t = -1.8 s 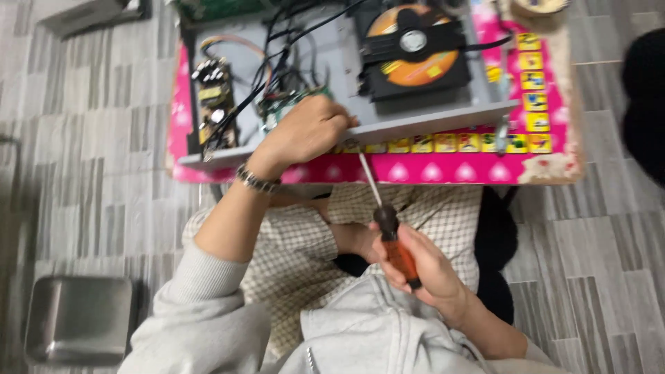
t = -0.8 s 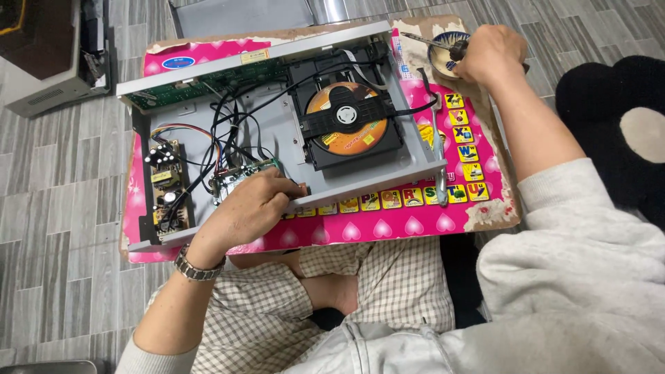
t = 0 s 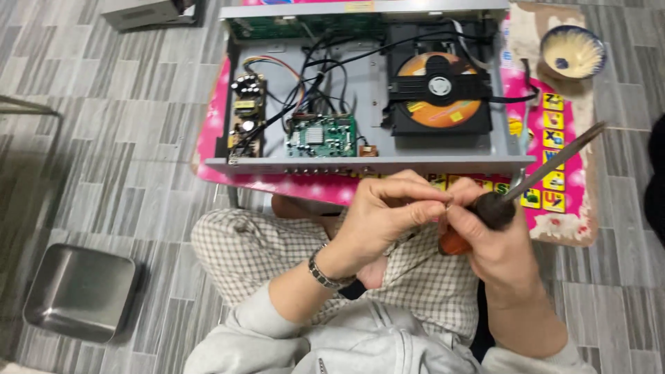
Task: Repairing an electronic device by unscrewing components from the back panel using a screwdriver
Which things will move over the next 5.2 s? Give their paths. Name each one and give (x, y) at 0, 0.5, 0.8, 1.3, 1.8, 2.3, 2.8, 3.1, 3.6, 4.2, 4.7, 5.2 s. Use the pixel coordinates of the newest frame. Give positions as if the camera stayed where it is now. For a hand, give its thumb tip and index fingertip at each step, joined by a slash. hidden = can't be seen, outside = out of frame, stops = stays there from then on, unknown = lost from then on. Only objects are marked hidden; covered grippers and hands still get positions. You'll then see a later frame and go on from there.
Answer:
orange and black screwdriver: (501, 206) (410, 267) (406, 274) (402, 277) (363, 276) (374, 258) (373, 251) (371, 249) (360, 250) (356, 250) (360, 248) (359, 245)
small metal screw: (448, 204) (352, 207) (346, 212) (345, 215) (331, 213) (364, 181) (361, 178) (360, 178) hidden hidden hidden hidden
left hand: (447, 213)/(446, 197) (342, 208)/(352, 202) (339, 210)/(346, 207) (338, 212)/(343, 210) (327, 215)/(338, 211) (359, 206)/(365, 185) (359, 202)/(365, 183) (354, 213)/(360, 190) (360, 307)/(372, 301) (340, 292)/(362, 276) (349, 282)/(370, 264) (355, 275)/(358, 257)
right hand: (447, 212)/(445, 211) (417, 285)/(398, 239) (418, 297)/(399, 255) (415, 300)/(393, 259) (367, 301)/(358, 258) (376, 269)/(365, 246) (376, 259)/(361, 238) (376, 258)/(361, 237) (373, 267)/(356, 238) (366, 169)/(359, 168) (362, 167)/(362, 169) (362, 163)/(362, 166)

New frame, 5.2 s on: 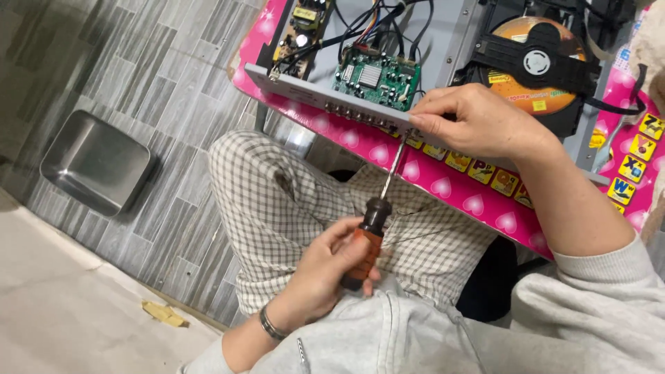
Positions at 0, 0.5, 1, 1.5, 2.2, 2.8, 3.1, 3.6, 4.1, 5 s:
orange and black screwdriver: (376, 213) (367, 210) (362, 204) (348, 198) (353, 191) (357, 202) (359, 197) (360, 209) (357, 207) (361, 210)
left hand: (362, 243)/(370, 225) (353, 237)/(364, 224) (353, 227)/(357, 216) (315, 213)/(342, 194) (352, 214)/(343, 195) (336, 208)/(355, 207) (360, 222)/(351, 205) (330, 222)/(367, 217) (334, 222)/(356, 195) (334, 223)/(366, 220)

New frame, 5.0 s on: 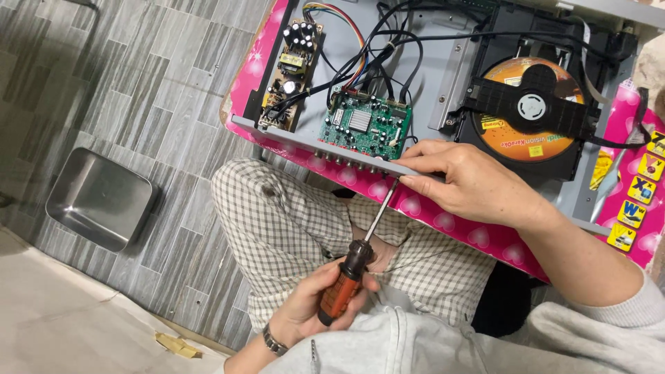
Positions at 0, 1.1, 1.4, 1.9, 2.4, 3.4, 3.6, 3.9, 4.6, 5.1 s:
orange and black screwdriver: (359, 252) (358, 249) (357, 247) (356, 250) (355, 242) (355, 244) (351, 242) (358, 249) (353, 244) (355, 241)
left hand: (334, 267)/(365, 261) (342, 265)/(364, 252) (331, 247)/(357, 261) (333, 264)/(365, 278) (324, 250)/(367, 275) (327, 252)/(356, 255) (354, 271)/(347, 233) (338, 258)/(374, 254) (351, 274)/(351, 246) (352, 270)/(353, 241)

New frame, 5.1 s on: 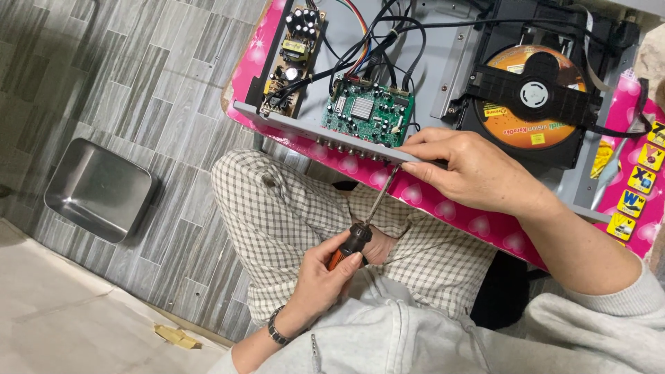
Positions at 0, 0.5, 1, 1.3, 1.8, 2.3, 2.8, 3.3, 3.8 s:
left hand: (358, 262)/(358, 233) (358, 263)/(358, 237) (356, 255)/(370, 248) (360, 265)/(358, 230) (369, 265)/(360, 220) (367, 266)/(367, 241) (366, 262)/(358, 216) (358, 260)/(357, 224) (375, 255)/(361, 242)

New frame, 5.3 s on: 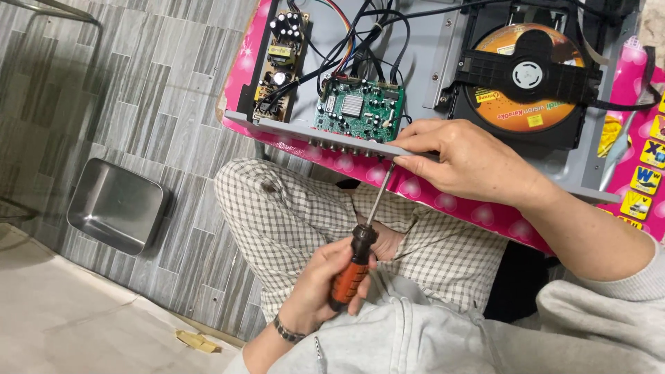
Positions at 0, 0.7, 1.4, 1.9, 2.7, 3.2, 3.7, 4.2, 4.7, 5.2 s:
orange and black screwdriver: (364, 237) (354, 224) (369, 237) (363, 235) (338, 247) (333, 249) (333, 243) (348, 240) (349, 233) (348, 233)
left hand: (349, 247)/(372, 246) (361, 252)/(347, 210) (346, 243)/(377, 238) (353, 249)/(362, 236) (328, 264)/(335, 241) (322, 287)/(330, 246) (324, 278)/(333, 239) (340, 276)/(349, 238) (341, 267)/(346, 228) (340, 267)/(346, 229)
right hand: (403, 161)/(390, 155) (405, 160)/(391, 154) (400, 163)/(385, 154) (400, 164)/(385, 155) (354, 322)/(327, 327) (367, 321)/(351, 318) (414, 164)/(399, 132) (408, 165)/(390, 145) stops

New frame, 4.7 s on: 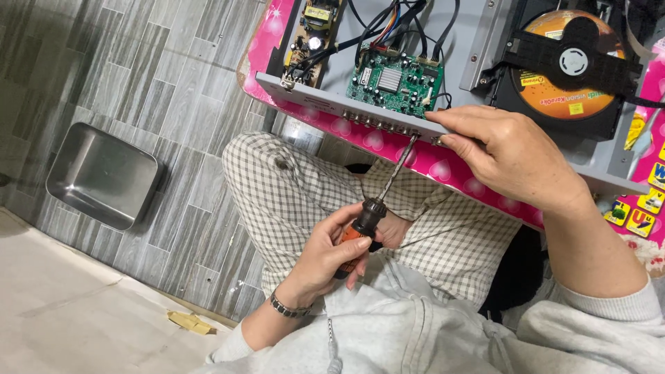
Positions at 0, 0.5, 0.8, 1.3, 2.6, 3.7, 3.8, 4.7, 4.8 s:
left hand: (365, 244)/(369, 206) (364, 243)/(369, 207) (365, 244)/(371, 207) (366, 245)/(371, 208) (371, 233)/(372, 215) (347, 204)/(370, 232) (353, 205)/(387, 230) (349, 238)/(373, 226) (348, 238)/(372, 226)
right hand: (448, 141)/(432, 118) (448, 142)/(432, 120) (449, 142)/(431, 119) (448, 143)/(430, 119) (442, 139)/(416, 121) (434, 134)/(414, 115) (419, 153)/(398, 115) (393, 229)/(392, 188) (380, 242)/(366, 195)

